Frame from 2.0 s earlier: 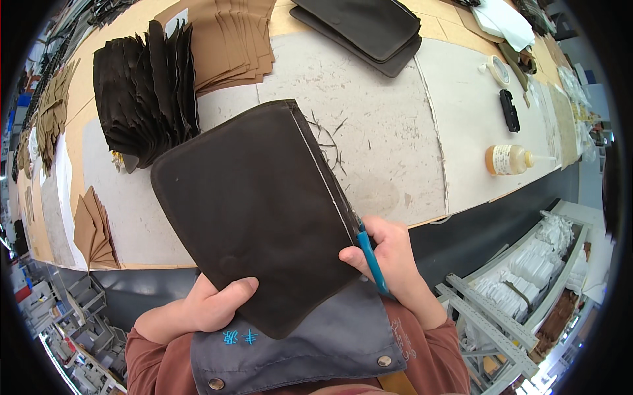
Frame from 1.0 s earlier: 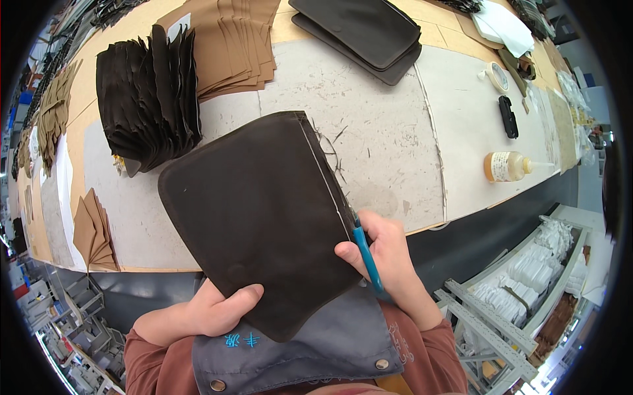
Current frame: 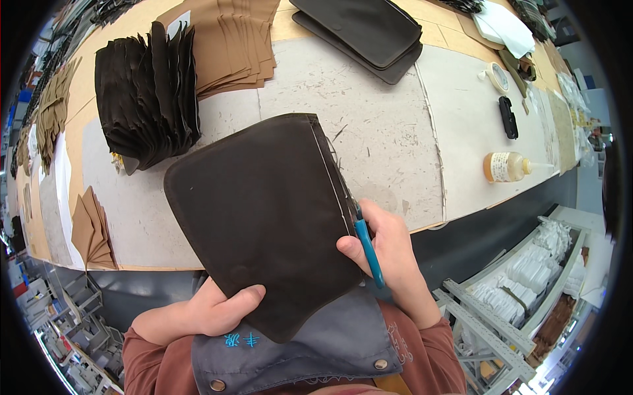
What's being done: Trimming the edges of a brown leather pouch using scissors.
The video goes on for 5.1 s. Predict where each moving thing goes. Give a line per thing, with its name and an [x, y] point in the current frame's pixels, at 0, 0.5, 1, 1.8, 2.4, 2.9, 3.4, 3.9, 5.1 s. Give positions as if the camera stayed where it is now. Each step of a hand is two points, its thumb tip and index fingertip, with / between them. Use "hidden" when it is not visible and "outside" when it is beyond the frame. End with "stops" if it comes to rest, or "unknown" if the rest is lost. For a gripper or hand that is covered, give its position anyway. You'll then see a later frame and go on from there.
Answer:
dark brown leather pouch: [266, 221] [265, 220] [266, 221] [266, 221] [266, 221] [266, 221] [247, 206] [232, 193] [243, 206]
teal-handled scissors: [358, 214] [358, 213] [357, 212] [356, 199] [354, 197] [356, 188] [353, 190] [386, 160] [369, 160]
right hand: [325, 246]/[367, 234] [325, 246]/[368, 239] [325, 246]/[368, 240] [321, 235]/[363, 222] [321, 231]/[362, 227] [326, 223]/[361, 214] [320, 223]/[362, 220] [357, 178]/[387, 193] [332, 200]/[354, 189]

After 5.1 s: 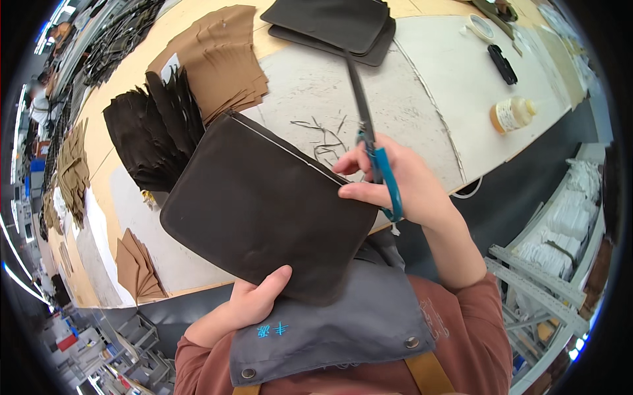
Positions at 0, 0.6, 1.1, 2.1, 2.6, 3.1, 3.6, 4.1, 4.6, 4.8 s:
dark brown leather pouch: [268, 209] [291, 233] [309, 236] [287, 241] [289, 240] [289, 239] [291, 238] [290, 238] [291, 236] [296, 239]
teal-handled scissors: [369, 141] [378, 134] [330, 105] [377, 202] [387, 211] [387, 211] [388, 210] [387, 212] [386, 210] [382, 205]
left hand: [284, 272]/[290, 245] [230, 262]/[257, 223] [265, 279]/[277, 237] [255, 298]/[260, 254] [257, 297]/[263, 254] [259, 296]/[265, 252] [261, 293]/[267, 250] [263, 292]/[268, 252] [265, 290]/[272, 251] [267, 291]/[277, 251]
right hand: [344, 186]/[364, 171] [360, 192]/[375, 172] [326, 181]/[330, 154] [375, 250]/[398, 217] [385, 256]/[410, 219] [382, 255]/[408, 226] [383, 254]/[409, 226] [381, 254]/[413, 227] [381, 252]/[411, 226] [377, 248]/[407, 222]

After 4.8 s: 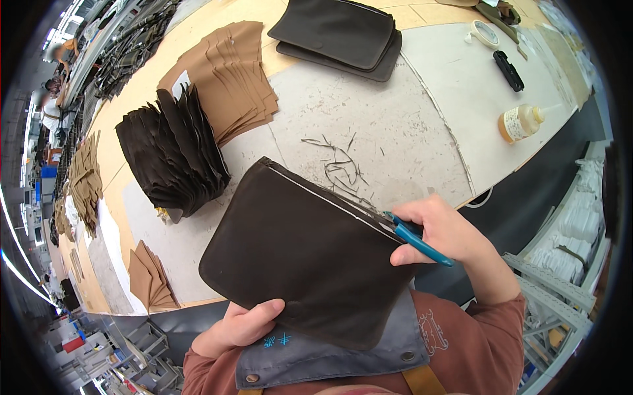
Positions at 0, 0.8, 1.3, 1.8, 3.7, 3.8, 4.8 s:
teal-handled scissors: [390, 222] [381, 216] [384, 217] [385, 217] [375, 205] [375, 205] [366, 200]
left hand: [277, 306]/[287, 268] [277, 305]/[288, 268] [281, 304]/[293, 269] [284, 303]/[296, 268] [290, 302]/[302, 270] stops
right hand: [384, 265]/[414, 238] [375, 260]/[408, 228] [376, 258]/[415, 228] [378, 258]/[416, 229] [365, 248]/[407, 220] [365, 247]/[406, 220] [357, 243]/[400, 215]

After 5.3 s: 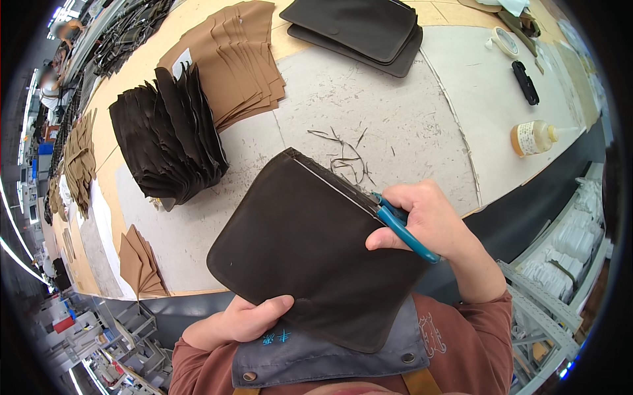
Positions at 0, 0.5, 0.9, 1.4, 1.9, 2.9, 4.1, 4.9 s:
dark brown leather pouch: [315, 252] [316, 251] [317, 250] [318, 251] [310, 249] [291, 250] [294, 242] [300, 244]
teal-handled scissors: [374, 204] [365, 197] [365, 197] [362, 193] [377, 174] [408, 186] [376, 193] [379, 212]
left hand: [289, 304]/[304, 271] [290, 303]/[303, 270] [290, 303]/[303, 269] [290, 302]/[304, 267] [278, 298]/[292, 260] [257, 292]/[277, 259] [284, 296]/[295, 259] [284, 290]/[308, 269]
right hand: [362, 250]/[407, 223] [353, 244]/[397, 219] [352, 243]/[396, 220] [350, 238]/[395, 210] [361, 211]/[394, 208] [375, 244]/[395, 221] [365, 235]/[385, 201] [365, 259]/[404, 226]

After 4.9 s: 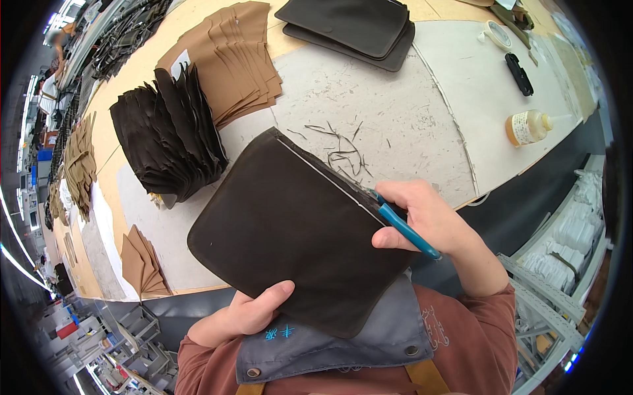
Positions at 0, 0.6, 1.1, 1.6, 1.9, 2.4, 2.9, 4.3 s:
dark brown leather pouch: [300, 235] [301, 234] [301, 232] [300, 232] [300, 231] [301, 232] [301, 231] [277, 249]
teal-handled scissors: [376, 201] [376, 201] [374, 199] [375, 197] [375, 190] [369, 191] [367, 191] [400, 224]
left hand: [286, 281]/[308, 260] [291, 286]/[302, 252] [289, 282]/[302, 251] [288, 281]/[303, 250] [289, 282]/[303, 250] [290, 281]/[303, 250] [289, 280]/[301, 249] [247, 290]/[257, 255]
right hand: [364, 247]/[402, 215] [365, 243]/[403, 219] [364, 242]/[405, 218] [363, 237]/[403, 218] [365, 233]/[397, 210] [359, 238]/[396, 211] [358, 235]/[395, 211] [392, 273]/[417, 237]

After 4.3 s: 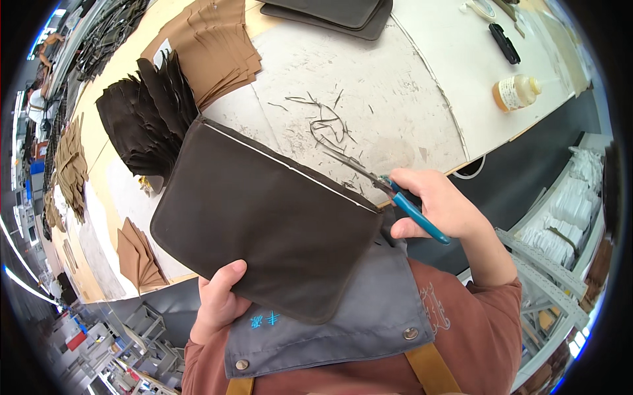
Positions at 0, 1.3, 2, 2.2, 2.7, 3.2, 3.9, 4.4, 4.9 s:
dark brown leather pouch: [262, 223] [264, 219] [267, 217] [267, 217] [267, 215] [258, 207] [256, 208] [264, 209] [265, 209]
teal-handled scissors: [387, 189] [380, 188] [378, 194] [378, 193] [378, 193] [381, 174] [386, 177] [394, 188] [395, 187]
left hand: [235, 268]/[243, 231] [240, 263]/[246, 227] [242, 262]/[249, 225] [243, 261]/[250, 226] [243, 260]/[250, 223] [232, 250]/[243, 218] [227, 246]/[238, 212] [229, 247]/[245, 216] [231, 245]/[245, 214]
right hand: [382, 240]/[407, 203] [379, 240]/[401, 203] [376, 242]/[408, 204] [376, 242]/[408, 204] [377, 242]/[407, 206] [378, 219]/[406, 197] [387, 220]/[408, 192] [398, 233]/[418, 190] [399, 230]/[422, 195]

